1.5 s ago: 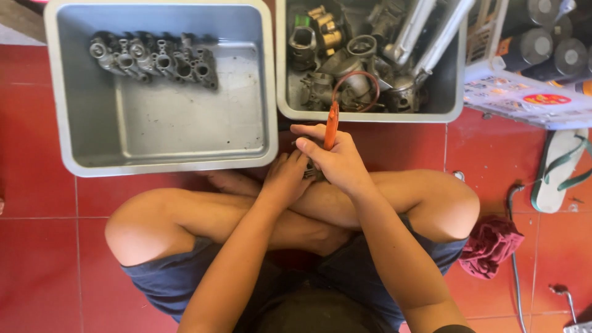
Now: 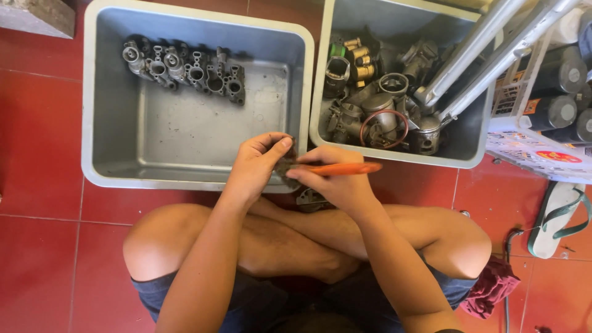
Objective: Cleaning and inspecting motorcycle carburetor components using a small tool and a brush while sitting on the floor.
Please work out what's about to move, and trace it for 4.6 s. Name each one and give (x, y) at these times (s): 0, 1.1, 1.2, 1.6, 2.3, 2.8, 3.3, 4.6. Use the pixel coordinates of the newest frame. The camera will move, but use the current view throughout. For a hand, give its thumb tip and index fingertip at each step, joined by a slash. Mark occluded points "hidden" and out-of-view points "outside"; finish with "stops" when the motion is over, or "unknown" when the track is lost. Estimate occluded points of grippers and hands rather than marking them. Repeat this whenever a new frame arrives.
orange-handled brush: (327, 170) (350, 154) (337, 166) (348, 151) (332, 171) (335, 174) (356, 159) (358, 148)
small dark metal pin: (291, 141) (293, 145) (292, 143) (294, 146) (291, 143) (290, 143) (291, 147) (294, 153)
right hand: (293, 174)/(301, 161) (319, 134)/(328, 142) (302, 153)/(314, 156) (321, 133)/(329, 142) (297, 156)/(309, 156) (302, 156)/(313, 159) (327, 134)/(332, 136) (322, 151)/(339, 146)

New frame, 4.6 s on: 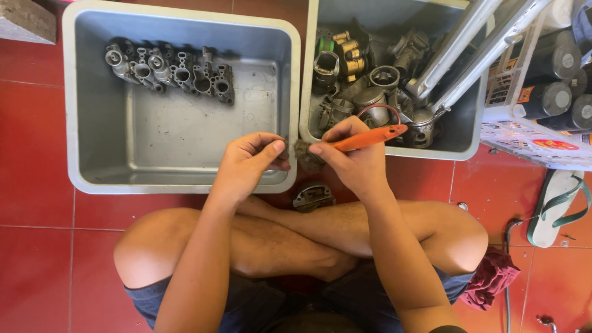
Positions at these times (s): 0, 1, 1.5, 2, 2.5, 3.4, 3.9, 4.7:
orange-handled brush: (350, 143) (344, 167) (356, 164) (350, 158) (345, 164) (340, 159) (332, 166) (358, 159)
right hand: (313, 147)/(330, 141) (301, 162)/(318, 159) (319, 145)/(330, 150) (315, 140)/(327, 146) (307, 152)/(320, 158) (299, 165)/(316, 165) (295, 158)/(310, 158) (325, 140)/(337, 144)

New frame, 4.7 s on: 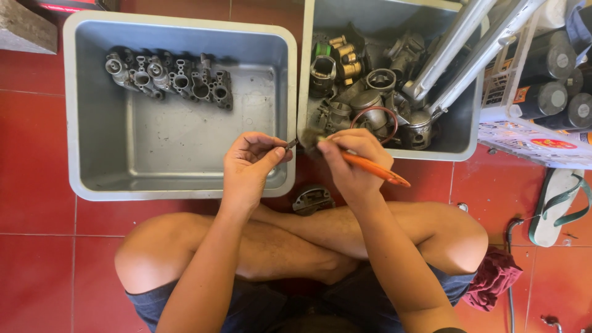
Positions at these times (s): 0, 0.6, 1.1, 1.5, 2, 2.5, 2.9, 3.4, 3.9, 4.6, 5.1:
orange-handled brush: (354, 160) (327, 160) (326, 149) (328, 148) (339, 165) (328, 166) (337, 156) (347, 155) (350, 150) (363, 149) (368, 145)
small dark metal pin: (290, 145) (287, 146) (296, 151) (290, 152) (290, 151) (286, 149) (289, 149) (290, 152) (291, 155) (294, 162) (294, 164)
left hand: (281, 150)/(270, 143) (277, 148)/(267, 148) (295, 168)/(297, 144) (284, 157)/(281, 138) (287, 155)/(287, 144) (281, 152)/(279, 139) (287, 156)/(281, 144) (289, 157)/(288, 147) (286, 159)/(285, 149) (297, 163)/(291, 163) (297, 160)/(282, 175)
right hand: (321, 141)/(333, 146) (296, 154)/(298, 145) (304, 148)/(301, 147) (297, 152)/(301, 151) (304, 154)/(315, 155) (297, 159)/(310, 169) (307, 146)/(322, 162) (314, 142)/(324, 156) (321, 138)/(329, 156) (333, 135)/(336, 149) (337, 135)/(341, 145)

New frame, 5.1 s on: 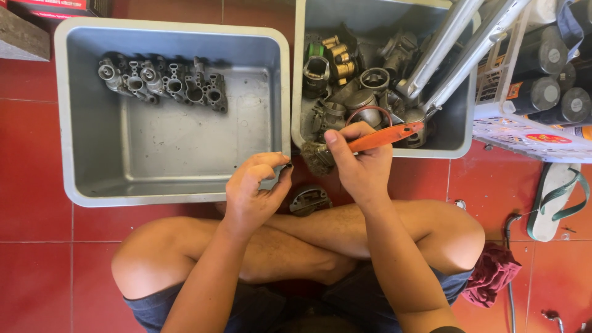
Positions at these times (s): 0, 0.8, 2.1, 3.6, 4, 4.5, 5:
orange-handled brush: (361, 144) (348, 155) (325, 164) (344, 139) (327, 146) (352, 128) (327, 148)
small dark metal pin: (287, 166) (283, 156) (281, 152) (282, 150) (283, 154) stops
left hand: (290, 162)/(275, 177) (279, 161)/(264, 152) (275, 154)/(274, 146) (275, 154)/(262, 148) (277, 156)/(262, 151) (279, 157)/(263, 153) (279, 157)/(267, 151)
right hand: (330, 135)/(335, 145) (311, 148)/(321, 152) (291, 161)/(304, 162) (308, 146)/(316, 133) (300, 171)/(306, 155) (318, 136)/(325, 126) (303, 169)/(308, 156)

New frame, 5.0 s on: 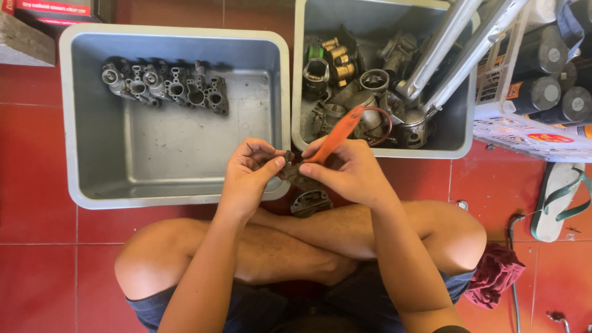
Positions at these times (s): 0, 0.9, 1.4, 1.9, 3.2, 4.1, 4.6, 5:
orange-handled brush: (326, 149) (329, 145) (355, 125) (326, 146) (329, 139) (325, 147) (345, 129) (342, 133)
left hand: (279, 159)/(267, 152) (284, 163)/(273, 153) (285, 165)/(274, 153) (281, 163)/(283, 152) stops
right hand: (303, 170)/(307, 157) (305, 169)/(310, 153) (321, 134)/(329, 122) (300, 169)/(306, 153) (303, 160)/(308, 148) (302, 167)/(307, 154) (314, 142)/(321, 131) (310, 150)/(319, 137)

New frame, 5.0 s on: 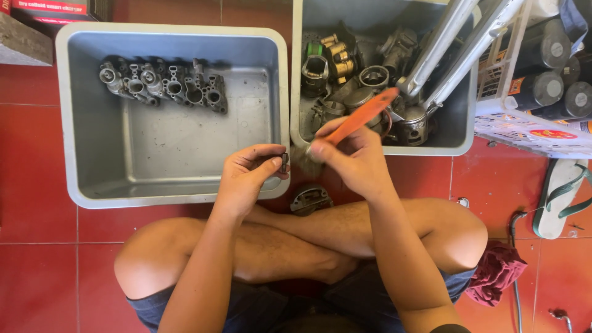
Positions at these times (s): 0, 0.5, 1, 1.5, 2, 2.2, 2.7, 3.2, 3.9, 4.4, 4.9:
orange-handled brush: (343, 130) (330, 135) (330, 140) (326, 145) (347, 127) (323, 147) (347, 128) (326, 145) (326, 140) (340, 135) (325, 147)
right hand: (311, 148)/(320, 135) (303, 156)/(308, 143) (299, 161)/(306, 148) (301, 168)/(305, 154) (314, 140)/(321, 128) (300, 170)/(305, 156) (316, 140)/(324, 129) (304, 167)/(308, 154) (301, 164)/(306, 151) (310, 149)/(317, 139) (304, 170)/(308, 157)

